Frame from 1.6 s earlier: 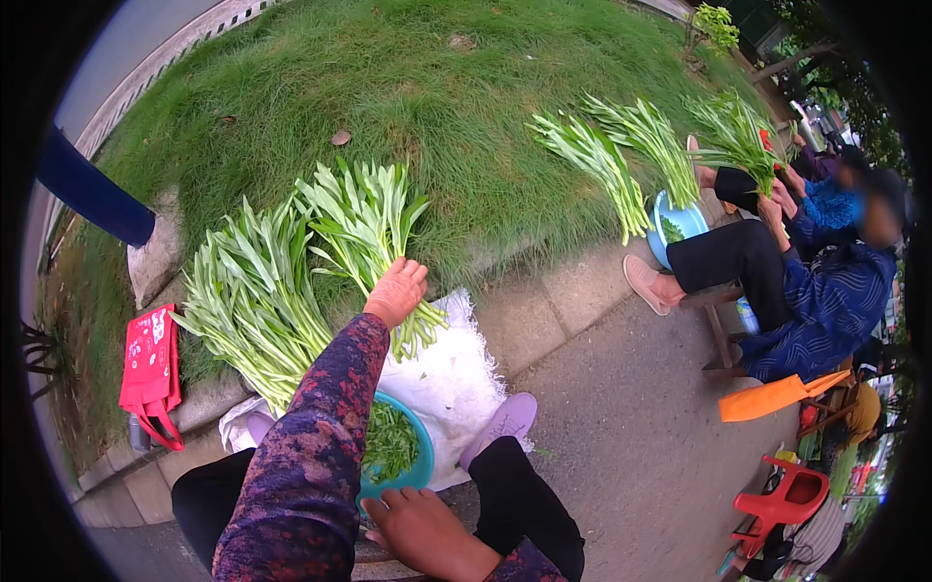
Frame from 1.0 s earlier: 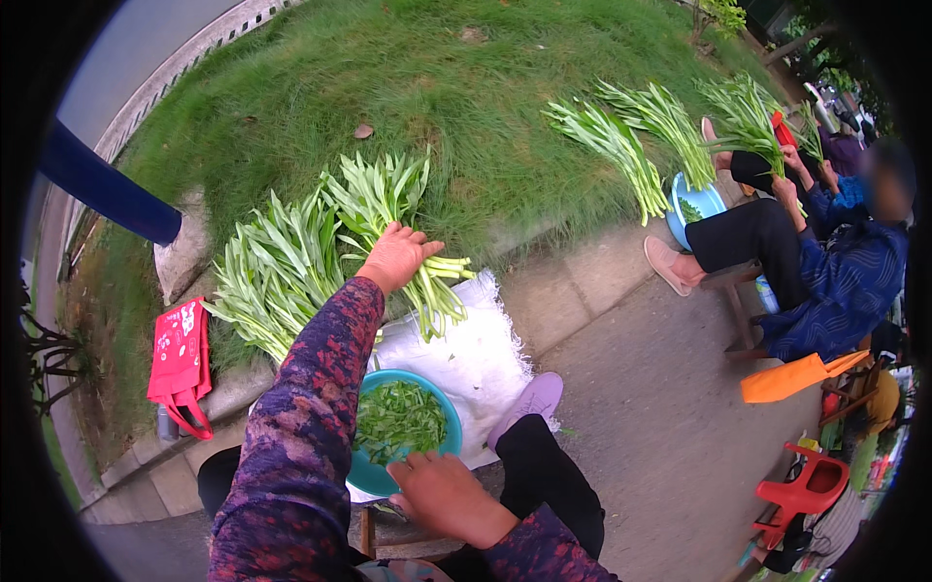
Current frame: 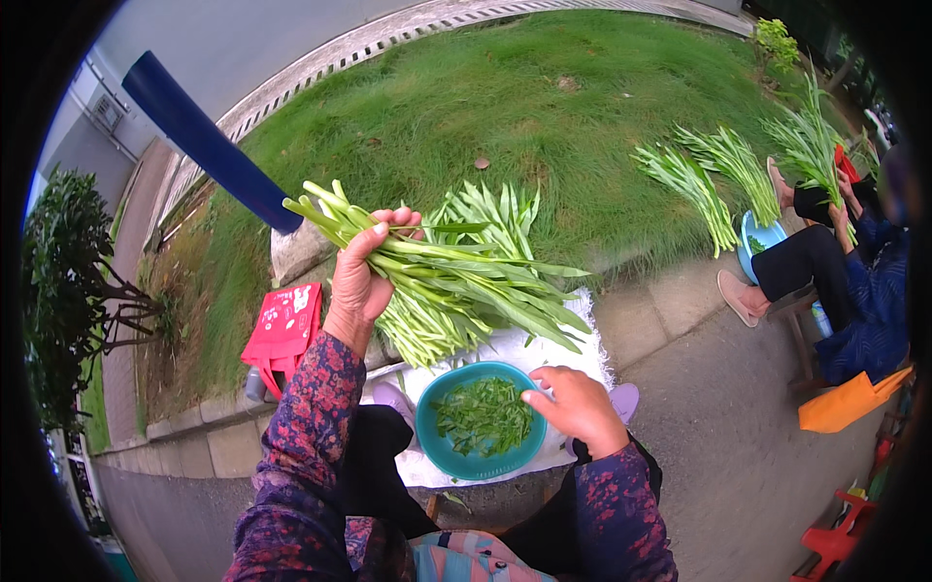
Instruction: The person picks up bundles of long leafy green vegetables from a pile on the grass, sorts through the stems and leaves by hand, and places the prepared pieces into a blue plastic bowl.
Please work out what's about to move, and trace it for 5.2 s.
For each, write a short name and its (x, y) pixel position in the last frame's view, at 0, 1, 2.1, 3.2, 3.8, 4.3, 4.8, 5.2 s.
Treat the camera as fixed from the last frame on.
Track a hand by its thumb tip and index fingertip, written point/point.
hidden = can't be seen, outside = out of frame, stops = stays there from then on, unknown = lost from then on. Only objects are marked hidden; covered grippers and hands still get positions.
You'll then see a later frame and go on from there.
bunch of water spinach: (437, 269) (431, 371) (419, 366) (447, 373) (455, 378) stops
small bunch of water spinach stalks: hidden hidden (525, 368) (507, 375) (497, 383) (488, 389) (500, 394) (496, 395)
left hand: (382, 227)/(389, 216) (439, 348)/(444, 327) (445, 343)/(443, 341) (473, 358)/(473, 361) (494, 369)/(491, 351) (492, 358)/(493, 346) stops
right hand: (530, 396)/(539, 379) (456, 331)/(458, 323) (585, 273)/(567, 290) (517, 304)/(515, 310) (489, 320)/(503, 326) (491, 315)/(499, 326) (496, 321)/(493, 320) (494, 317)/(499, 329)

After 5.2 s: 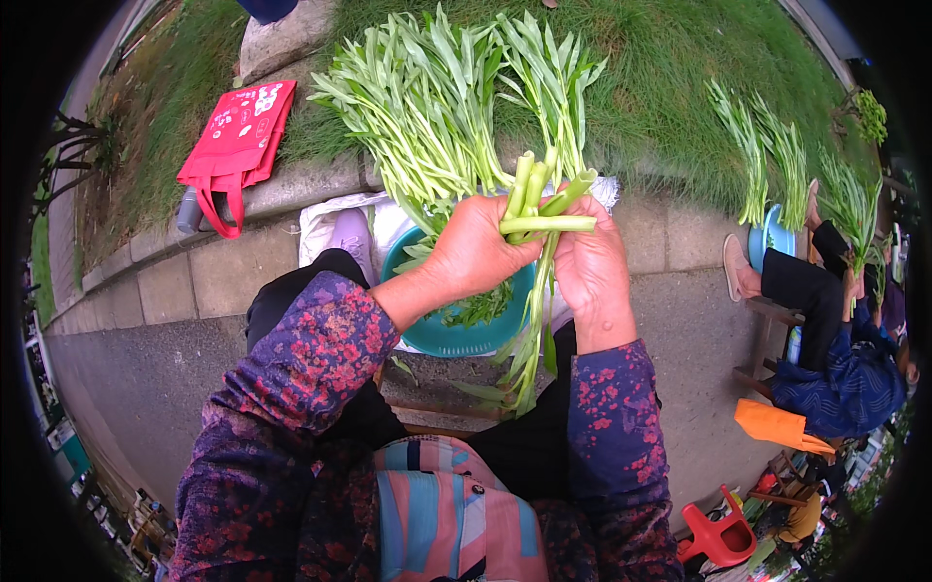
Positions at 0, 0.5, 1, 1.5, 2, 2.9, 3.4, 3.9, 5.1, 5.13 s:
bunch of water spinach: (492, 247) (469, 237) (474, 246) (491, 265) (471, 242) (483, 244) (487, 246) (479, 240) (469, 236) (469, 235)
small bunch of water spinach stalks: (539, 291) (577, 274) (557, 264) (553, 266) (552, 249) (550, 274) (552, 265) (550, 266) (542, 261) (542, 261)
left hand: (546, 237)/(545, 226) (511, 243)/(505, 226) (512, 249)/(517, 219) (526, 283)/(543, 256) (508, 238)/(525, 221) (535, 252)/(529, 246) (541, 258)/(531, 253) (528, 237)/(520, 238) (529, 229)/(514, 231) (529, 229)/(514, 231)
right hand: (572, 189)/(570, 205) (617, 187)/(596, 193) (560, 200)/(550, 200) (551, 202)/(544, 194) (600, 188)/(578, 185) (598, 188)/(580, 193) (590, 190)/(577, 195) (596, 189)/(581, 194) (584, 188)/(566, 193) (584, 187)/(565, 191)

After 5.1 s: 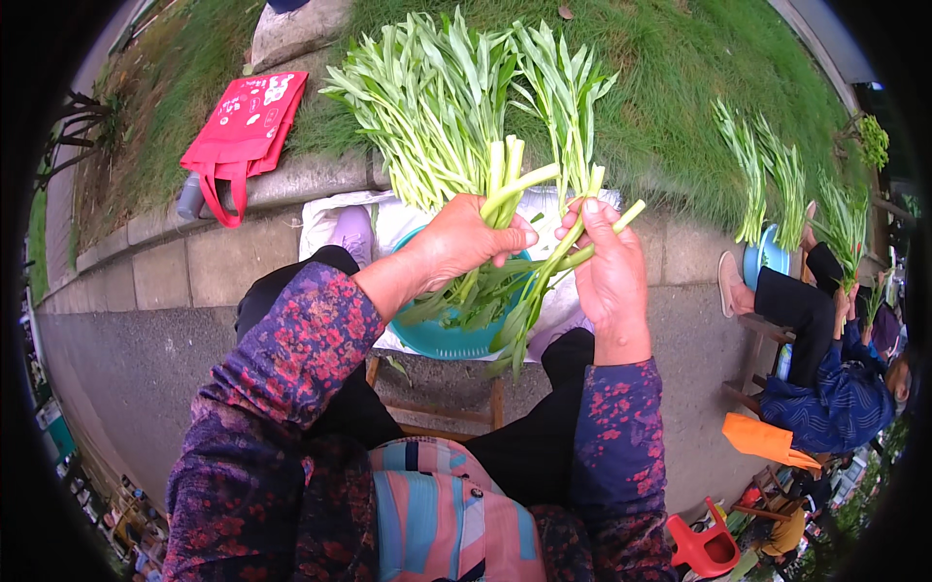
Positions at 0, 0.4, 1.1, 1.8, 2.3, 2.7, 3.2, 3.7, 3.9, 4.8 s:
bunch of water spinach: (481, 240) (484, 243) (429, 223) (428, 230) (399, 217) (408, 217) (444, 253) (478, 283) (494, 287) (500, 243)
small bunch of water spinach stalks: (550, 269) (553, 268) (596, 268) (573, 288) (567, 295) (581, 277) (581, 274) (551, 327) (546, 313) (561, 279)
teal plastic colander bowl: (459, 291) (459, 291) (459, 291) (462, 287) (458, 293) (477, 267) stops
left hand: (540, 238)/(524, 239) (533, 229)/(528, 227) (465, 196)/(474, 172) (481, 236)/(472, 235) (444, 228)/(447, 205) (451, 231)/(452, 213) (483, 242)/(489, 210) (529, 289)/(525, 269) (547, 295)/(539, 278) (537, 205)/(538, 210)
right hand: (595, 200)/(576, 203) (599, 196)/(569, 204) (687, 204)/(666, 228) (537, 253)/(540, 253) (515, 265)/(528, 266) (541, 239)/(549, 244) (555, 221)/(558, 225) (591, 260)/(567, 257) (589, 245)/(557, 242) (599, 213)/(586, 218)

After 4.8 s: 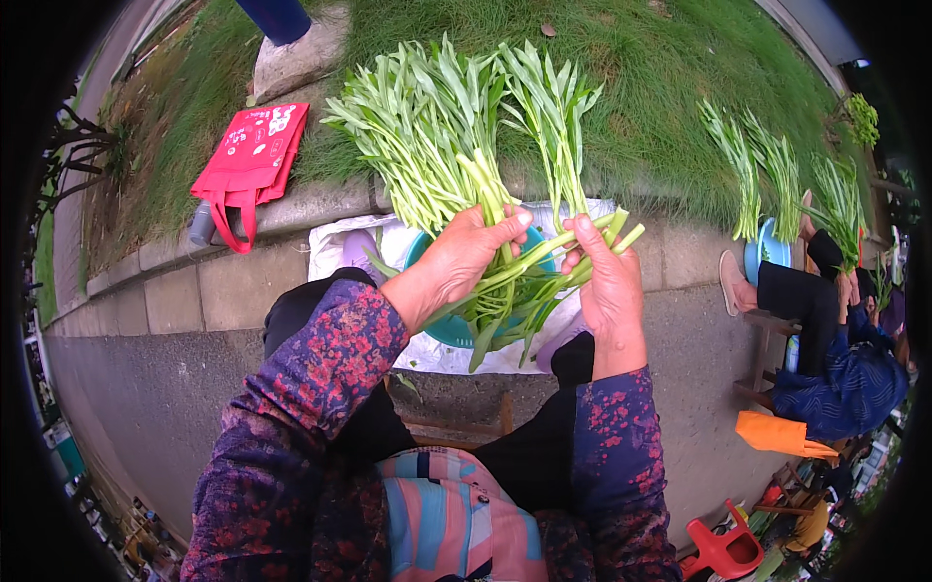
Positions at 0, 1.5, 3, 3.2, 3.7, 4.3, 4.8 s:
bunch of water spinach: (495, 255) (440, 210) (499, 253) (494, 241) (510, 257) (496, 257) (463, 232)
small bunch of water spinach stalks: (553, 284) (588, 269) (611, 287) (617, 279) (610, 273) (603, 263) (599, 271)
left hand: (526, 216)/(529, 222) (479, 202)/(472, 204) (531, 276)/(527, 265) (527, 264)/(522, 258) (535, 279)/(532, 276) (539, 277)/(533, 276) (506, 224)/(502, 224)
right hand: (584, 218)/(573, 225) (703, 229)/(679, 221) (750, 248)/(722, 266) (745, 242)/(720, 256) (734, 230)/(707, 242) (713, 212)/(682, 211) (674, 203)/(649, 199)

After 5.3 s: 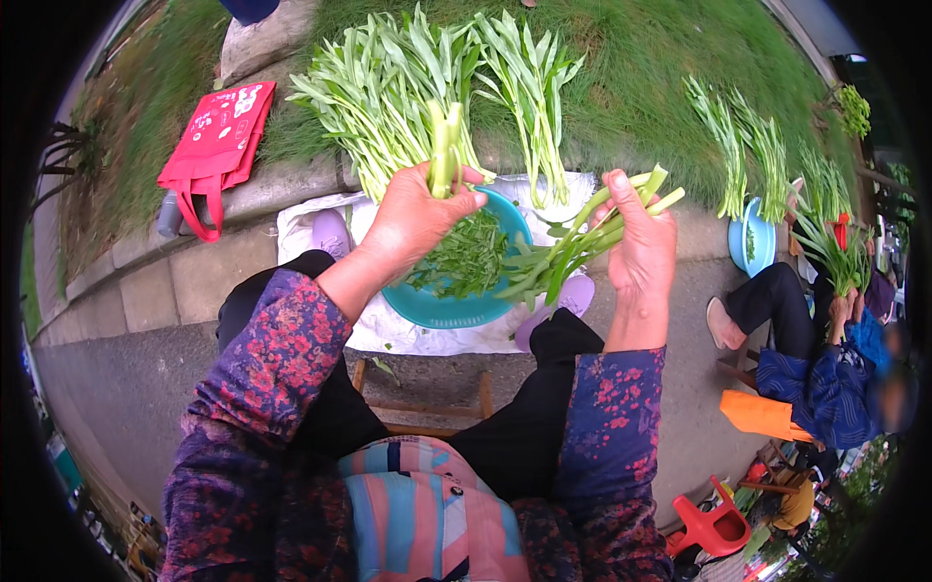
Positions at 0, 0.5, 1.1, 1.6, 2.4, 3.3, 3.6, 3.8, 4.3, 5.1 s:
bunch of water spinach: (440, 196) (482, 218) (480, 217) (479, 239) (472, 238) (443, 236) (433, 238) (439, 233) (459, 236) (446, 240)
small bunch of water spinach stalks: (582, 244) (541, 234) (539, 243) (550, 248) (560, 244) (561, 242) (566, 241) (567, 242) (552, 243) (556, 235)
left hand: (484, 198)/(482, 182) (521, 221)/(517, 220) (520, 222)/(514, 226) (505, 255)/(507, 249) (504, 254)/(497, 255) (486, 220)/(485, 225) (476, 217)/(477, 219) (479, 231)/(481, 220) (502, 245)/(496, 238) (485, 214)/(489, 216)
right hand: (616, 174)/(614, 181) (553, 177)/(546, 170) (560, 179)/(553, 175) (598, 167)/(592, 173) (618, 168)/(607, 172) (626, 170)/(615, 174) (638, 170)/(626, 172) (641, 171)/(624, 173) (613, 167)/(595, 170) (620, 165)/(596, 161)

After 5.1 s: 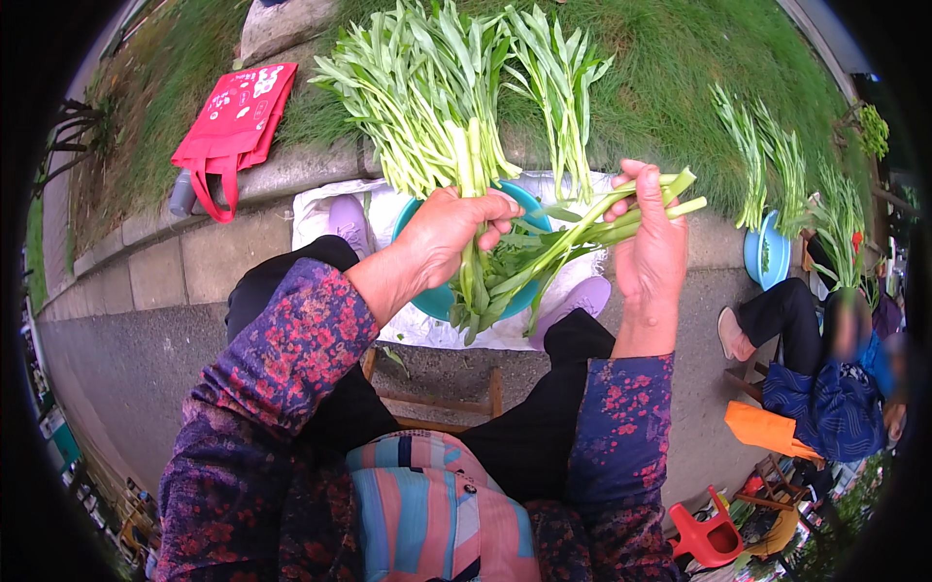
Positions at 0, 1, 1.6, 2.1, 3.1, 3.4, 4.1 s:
bunch of water spinach: (472, 233) (504, 251) (487, 218) (452, 207) (482, 204) (479, 198) (478, 197)
small bunch of water spinach stalks: (585, 236) (579, 261) (577, 267) (608, 264) (627, 277) (633, 271) (640, 261)
left hand: (514, 209)/(517, 211) (544, 260)/(554, 240) (535, 208)/(542, 210) (498, 187)/(501, 195) (523, 221)/(517, 227) (515, 211)/(508, 220) (501, 223)/(504, 218)
right hand: (654, 170)/(629, 163) (573, 194)/(571, 188) (620, 185)/(607, 194) (724, 209)/(702, 207) (779, 252)/(761, 264) (791, 270)/(773, 280) (804, 279)/(789, 286)

